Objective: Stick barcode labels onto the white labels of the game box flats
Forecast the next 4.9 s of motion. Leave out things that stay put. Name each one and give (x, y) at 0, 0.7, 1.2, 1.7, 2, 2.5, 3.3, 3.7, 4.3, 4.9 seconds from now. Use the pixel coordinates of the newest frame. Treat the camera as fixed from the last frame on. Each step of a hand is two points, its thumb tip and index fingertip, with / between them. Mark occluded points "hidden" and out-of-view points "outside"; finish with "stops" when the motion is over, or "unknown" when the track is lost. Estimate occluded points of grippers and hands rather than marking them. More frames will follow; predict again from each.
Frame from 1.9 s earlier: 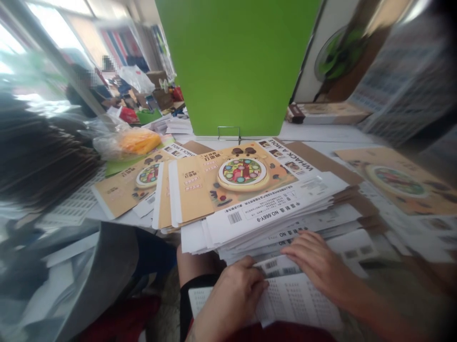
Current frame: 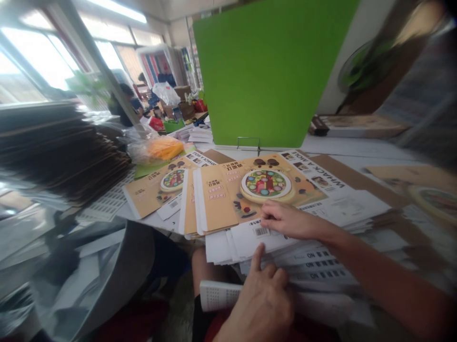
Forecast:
sheet of small text stickers: (232, 296) (232, 291) (231, 290) (226, 300) (228, 308) (308, 316) (304, 321) (301, 301) (245, 283) (242, 284)
sheet of barcode labels: (318, 304) (319, 302) (318, 303) (316, 306) (324, 317) (353, 265) (345, 262) (343, 261) hidden hidden
left hand: (283, 289)/(284, 303) (284, 286)/(283, 297) (280, 278)/(281, 291) (277, 285)/(277, 300) (280, 296)/(280, 313) (292, 288)/(294, 302) (294, 292)/(293, 299) (285, 287)/(286, 295) (292, 279)/(297, 295) (289, 280)/(296, 293)
right hand: (260, 221)/(268, 226) (260, 221)/(267, 226) (261, 221)/(266, 225) (259, 222)/(260, 216) (293, 229)/(287, 227) (332, 287)/(316, 278) (318, 286)/(312, 286) (328, 272)/(324, 273) (301, 225)/(302, 233) (300, 226)/(301, 233)

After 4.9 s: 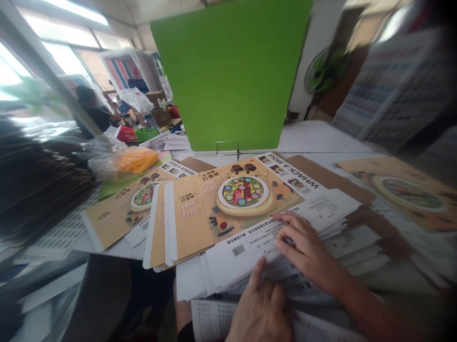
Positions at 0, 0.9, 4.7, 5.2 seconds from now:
sheet of small text stickers: (223, 321) (221, 319) hidden (302, 324)
whack-a-mole game box flat: (403, 198) (403, 198) hidden (248, 211)

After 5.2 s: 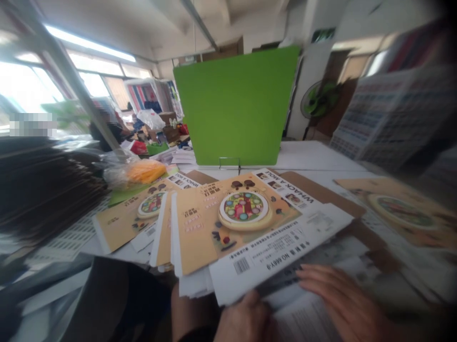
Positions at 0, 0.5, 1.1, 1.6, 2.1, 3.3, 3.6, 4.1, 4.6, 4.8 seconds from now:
sheet of small text stickers: (293, 321) (280, 334) outside outside outside (203, 333) (204, 333) (203, 336) (203, 334) (201, 331)
sheet of barcode labels: (314, 283) (314, 278) (330, 290) (326, 293) (328, 299) (291, 332) stops
left hand: (262, 318)/(263, 332) (263, 313)/(263, 329) (282, 332)/(281, 336) (291, 341)/outside (278, 338)/outside (253, 314)/(258, 335) (257, 316)/(262, 334) (255, 320)/(261, 339) (256, 317)/(260, 337) (250, 315)/(258, 329)
right hand: (327, 294)/(302, 284) (297, 294)/(285, 282) (293, 300)/(276, 298) (297, 313)/(281, 307) (292, 301)/(286, 299) (235, 239)/(246, 245) (234, 244)/(243, 250) (232, 248)/(240, 253) stops

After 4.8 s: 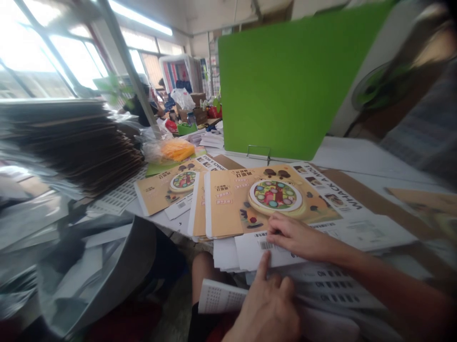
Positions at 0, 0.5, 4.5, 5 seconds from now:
sheet of small text stickers: (230, 298) (227, 297) hidden (241, 313)
sheet of barcode labels: (325, 325) (319, 321) hidden (356, 341)

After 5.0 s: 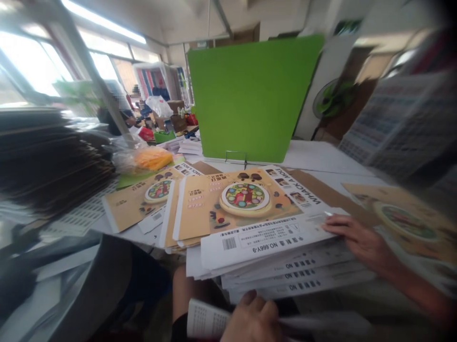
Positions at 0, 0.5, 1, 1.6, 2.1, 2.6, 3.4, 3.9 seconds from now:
sheet of small text stickers: (218, 321) (266, 321) (273, 334) outside outside outside outside outside
sheet of barcode labels: (318, 325) (311, 307) (299, 302) (312, 307) (304, 289) (308, 285) (310, 288) (311, 289)
left hand: (265, 322)/(269, 328) (253, 310)/(254, 326) (258, 315)/(259, 330) (263, 326)/(266, 334) (264, 319)/(264, 333) (271, 327)/(269, 324) (266, 316)/(262, 332) (268, 317)/(268, 333)

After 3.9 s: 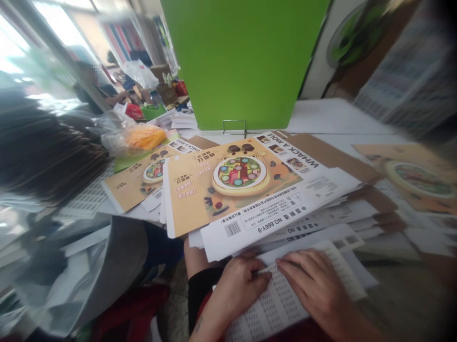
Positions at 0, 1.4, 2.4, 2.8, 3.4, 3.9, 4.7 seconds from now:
sheet of small text stickers: (271, 303) (218, 282) (233, 273) (233, 272) (231, 273) (226, 283) (284, 303)
sheet of barcode labels: (311, 250) hidden hidden hidden hidden hidden (317, 272)
left hand: (268, 275)/(268, 287) (254, 275)/(257, 288) (281, 268)/(280, 278) (273, 268)/(281, 275) (271, 267)/(279, 275) (261, 272)/(270, 287) (268, 294)/(268, 299)
right hand: (290, 267)/(278, 265) (244, 219)/(248, 227) (270, 220)/(277, 226) (270, 220)/(276, 226) (271, 221)/(273, 214) (298, 235)/(293, 232) (295, 259)/(284, 264)

